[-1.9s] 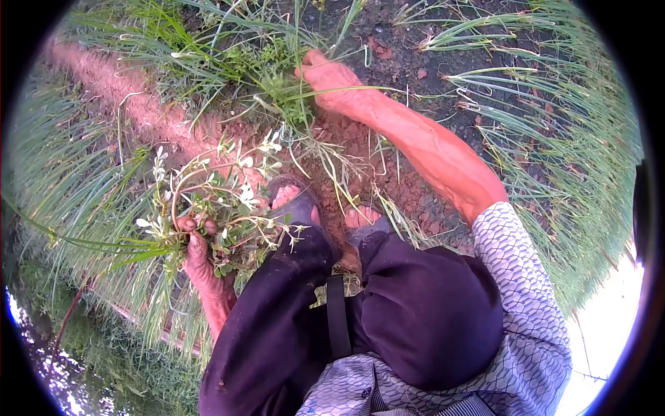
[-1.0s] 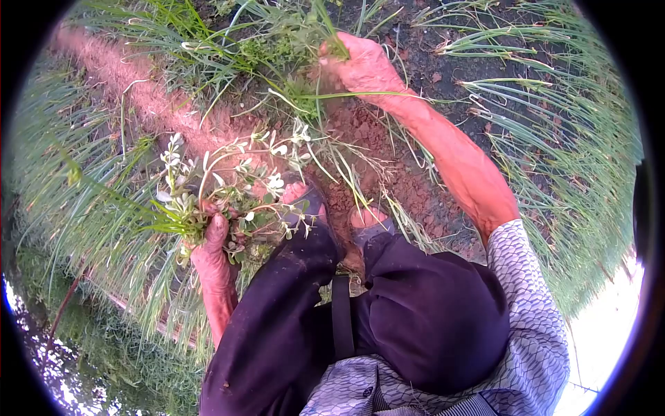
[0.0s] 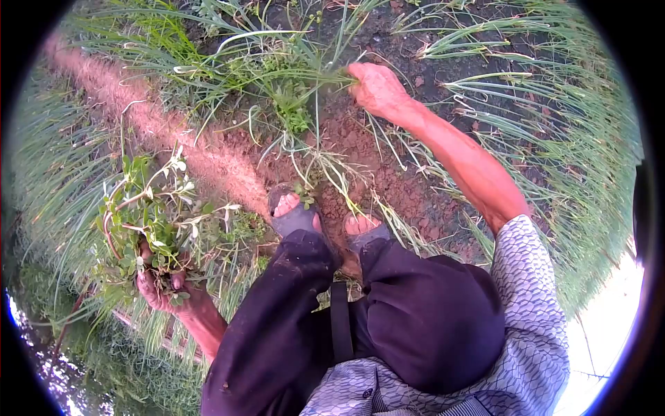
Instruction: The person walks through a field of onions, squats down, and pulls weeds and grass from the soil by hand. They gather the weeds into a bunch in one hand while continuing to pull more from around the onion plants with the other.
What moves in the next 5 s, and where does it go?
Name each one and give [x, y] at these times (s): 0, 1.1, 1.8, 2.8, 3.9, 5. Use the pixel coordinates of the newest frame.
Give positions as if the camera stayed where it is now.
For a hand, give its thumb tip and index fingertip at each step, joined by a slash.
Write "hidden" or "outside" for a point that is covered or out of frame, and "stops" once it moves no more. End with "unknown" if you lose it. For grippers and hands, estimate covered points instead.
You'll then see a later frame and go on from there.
bunch of leafy weeds and grass: [151, 229] [178, 224] stops
handful of grass and weeds: [312, 79] [317, 57] [278, 76] [289, 104] [292, 104] [293, 79]
left hand: [138, 273]/[138, 247] [167, 256]/[159, 245] [165, 256]/[153, 229] [166, 256]/[157, 233] [171, 255]/[160, 242] [173, 253]/[164, 242]
right hand: [355, 86]/[352, 75] [315, 42]/[316, 38] [300, 73]/[298, 59] [307, 107]/[301, 95] [301, 114]/[296, 101] [294, 95]/[287, 88]

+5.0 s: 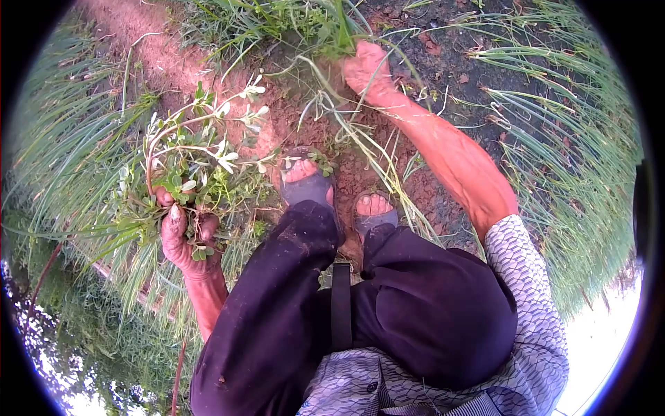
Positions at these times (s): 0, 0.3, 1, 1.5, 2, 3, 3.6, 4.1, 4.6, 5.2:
bunch of leafy weeds and grass: [185, 180] [182, 180] [178, 175] [172, 180] [170, 183] [83, 230] [112, 223] [124, 231] [124, 220] [117, 214]
handful of grass and weeds: [338, 40] [328, 34] [286, 37] [308, 30] [356, 24] hidden hidden hidden hidden hidden
left hand: [173, 212]/[162, 196] [170, 212]/[161, 197] [168, 209]/[158, 188] [161, 214]/[152, 201] [166, 207]/[162, 194] [77, 265]/[69, 231] [103, 239]/[100, 209] [114, 247]/[110, 220] [121, 243]/[113, 212] [127, 243]/[110, 220]
right hand: [336, 57]/[330, 47] [327, 63]/[328, 45] [320, 63]/[310, 52] [316, 56]/[311, 54] [348, 51]/[347, 46] [385, 107]/[382, 105] [366, 147]/[370, 140] [335, 156]/[335, 143] [334, 172]/[332, 160] [335, 71]/[330, 63]

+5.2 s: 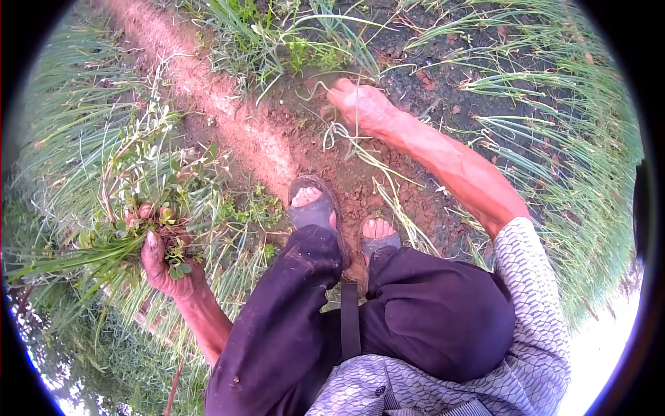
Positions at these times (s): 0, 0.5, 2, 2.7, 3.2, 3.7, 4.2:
bunch of leafy weeds and grass: [143, 208] [148, 214] [140, 222] [141, 223] [146, 219] [149, 214] [150, 212]
small tuft of green weeds: [312, 54] [299, 51] [293, 51] [300, 52] [296, 51] [298, 55] [317, 38]
left hand: [150, 235]/[135, 214] [157, 240]/[143, 222] [145, 247]/[132, 227] [148, 248]/[134, 235] [154, 246]/[139, 231] [158, 241]/[142, 226] [157, 239]/[142, 221]
right hand: [341, 105]/[338, 98] [331, 66]/[328, 64] [307, 65]/[311, 55] [316, 60]/[317, 48] [310, 58]/[306, 48] [304, 72]/[305, 63] [312, 61]/[318, 54]

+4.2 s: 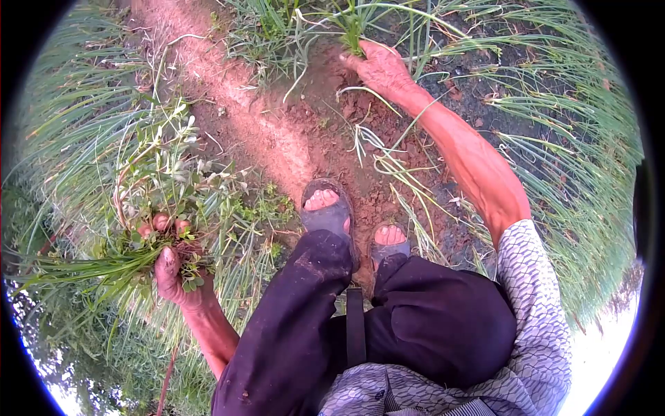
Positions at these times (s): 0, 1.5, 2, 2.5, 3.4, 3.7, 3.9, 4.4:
bunch of leafy weeds and grass: [156, 220] [159, 215] [70, 303] [110, 226] [278, 255] [219, 298] [157, 410] [95, 384]
small tuft of green weeds: [351, 33] [524, 16] [527, 83] [518, 81] [543, 79] [539, 81] [590, 93] hidden
left hand: [166, 253]/[147, 229] [158, 248]/[162, 221] [133, 296]/[129, 269] [117, 286]/[96, 277] [312, 328]/[286, 239] [259, 334]/[238, 254] [221, 405]/[216, 346] [111, 400]/[86, 354]
right hand: [342, 57]/[349, 50] [523, 40]/[521, 39] [529, 109]/[534, 105] [520, 102]/[523, 100] [546, 109]/[544, 105] [543, 108]/[541, 104] [581, 99]/[580, 93] unknown

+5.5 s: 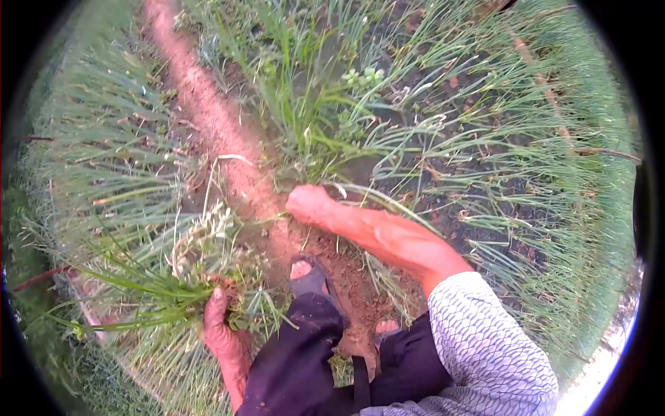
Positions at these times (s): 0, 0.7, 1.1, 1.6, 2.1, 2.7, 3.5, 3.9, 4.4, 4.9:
bunch of leafy weeds and grass: [197, 283] [233, 234] [200, 227] [147, 238] [102, 271] [86, 265] [109, 265] [112, 259] [113, 258] [120, 248]
small tuft of green weeds: [279, 215] [251, 217] hidden hidden hidden hidden hidden hidden hidden hidden
clump of long grass: [301, 120] [301, 120] [301, 120] [301, 120] [302, 139] [301, 139] [295, 142] [334, 124] [297, 151] [288, 139]
left hand: [214, 291]/[212, 277] [270, 254]/[255, 235] [232, 240]/[231, 232] [135, 246]/[138, 233] [82, 302]/[79, 276] [75, 277]/[74, 257] [80, 270]/[81, 254] [87, 271]/[88, 256] [82, 279]/[85, 262] [91, 265]/[90, 246]
right hand: [301, 212]/[303, 211] [254, 233]/[257, 239] [204, 246]/[217, 240] [344, 172]/[347, 171] [318, 181]/[316, 175] [316, 162]/[318, 156] [303, 149]/[300, 143] [312, 147]/[319, 144] [310, 150]/[310, 142] [306, 136]/[302, 131]

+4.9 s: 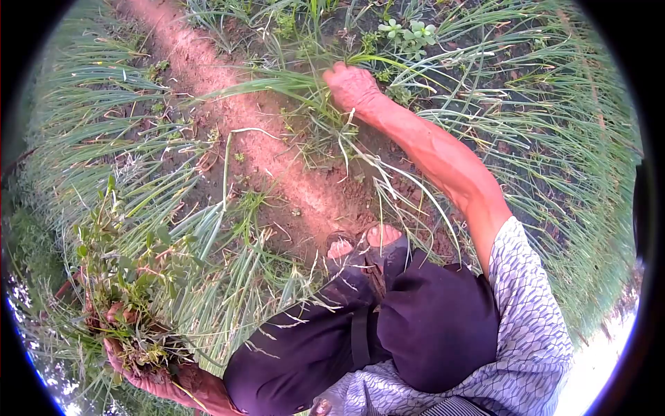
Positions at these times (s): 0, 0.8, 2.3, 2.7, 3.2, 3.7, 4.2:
bunch of leafy weeds and grass: [130, 300] [130, 293] hidden hidden hidden [152, 257] [152, 180]
clump of long grass: [312, 85] [309, 89] [350, 63] [344, 67] [324, 100] [336, 86] [159, 109]
right hand: [338, 84]/[332, 76] [342, 88]/[340, 86] [380, 74]/[384, 73] [373, 80]/[377, 75] [363, 112]/[361, 108] [365, 101]/[367, 104] [357, 50]/[359, 59]

